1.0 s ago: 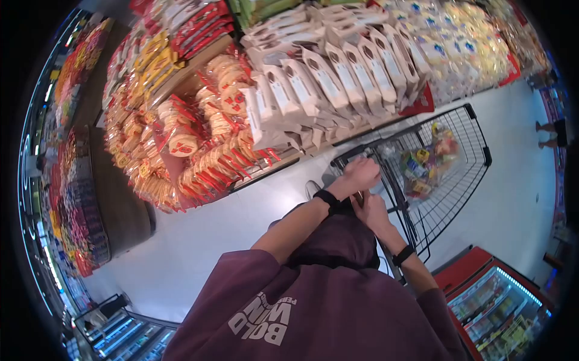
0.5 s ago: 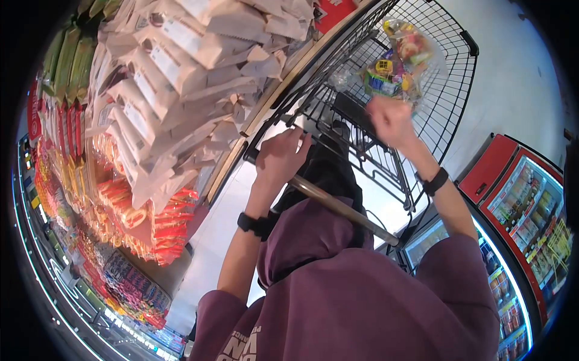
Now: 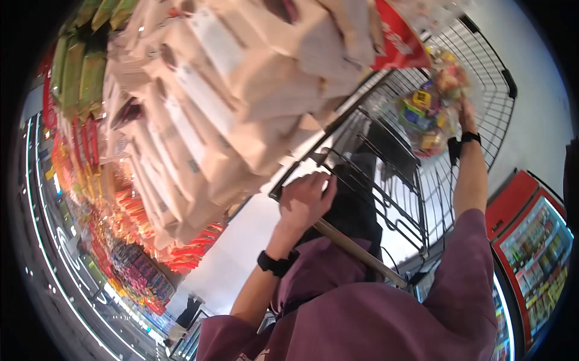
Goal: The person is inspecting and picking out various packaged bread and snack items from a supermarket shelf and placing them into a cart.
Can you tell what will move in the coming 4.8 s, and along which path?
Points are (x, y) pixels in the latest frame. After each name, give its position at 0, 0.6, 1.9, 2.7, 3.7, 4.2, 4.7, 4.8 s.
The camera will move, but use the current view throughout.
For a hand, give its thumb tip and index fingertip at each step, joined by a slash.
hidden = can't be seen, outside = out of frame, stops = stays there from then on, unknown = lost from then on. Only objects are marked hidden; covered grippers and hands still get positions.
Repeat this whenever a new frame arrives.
black wire shopping cart: (416, 149) (379, 161) (345, 349) (313, 286) (252, 313) outside stops
orange-yellow rice cracker packet: hidden hidden (256, 302) (155, 316) (117, 301) (112, 295) (118, 300) (119, 302)
left hand: (332, 179)/(326, 183) (333, 179)/(325, 178) (251, 313)/(244, 289) (163, 323)/(163, 315) (129, 311)/(125, 301) (125, 306)/(120, 296) (132, 311)/(124, 301) (125, 310)/(117, 302)
right hand: (461, 91)/(458, 95) (466, 100)/(462, 102) (325, 249)/(334, 236) (342, 241)/(353, 239) (293, 266)/(301, 263) (248, 290)/(248, 283) (131, 309)/(118, 296) (133, 307)/(119, 298)

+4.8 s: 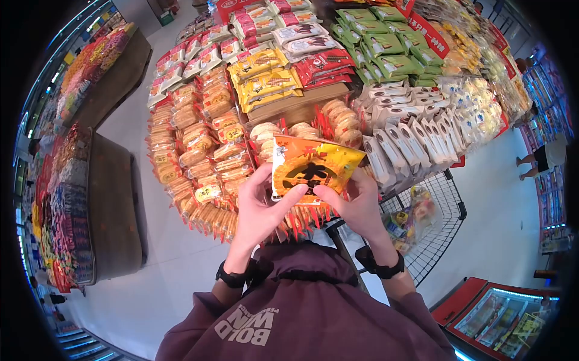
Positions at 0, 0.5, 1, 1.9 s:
orange-yellow rice cracker packet: (313, 170) (307, 202) (301, 167) (310, 182)
left hand: (302, 185)/(299, 169) (299, 207)/(294, 196) (302, 185)/(288, 170) (291, 193)/(290, 178)
right hand: (317, 191)/(320, 168) (320, 201)/(330, 192) (320, 190)/(337, 160) (326, 187)/(329, 160)

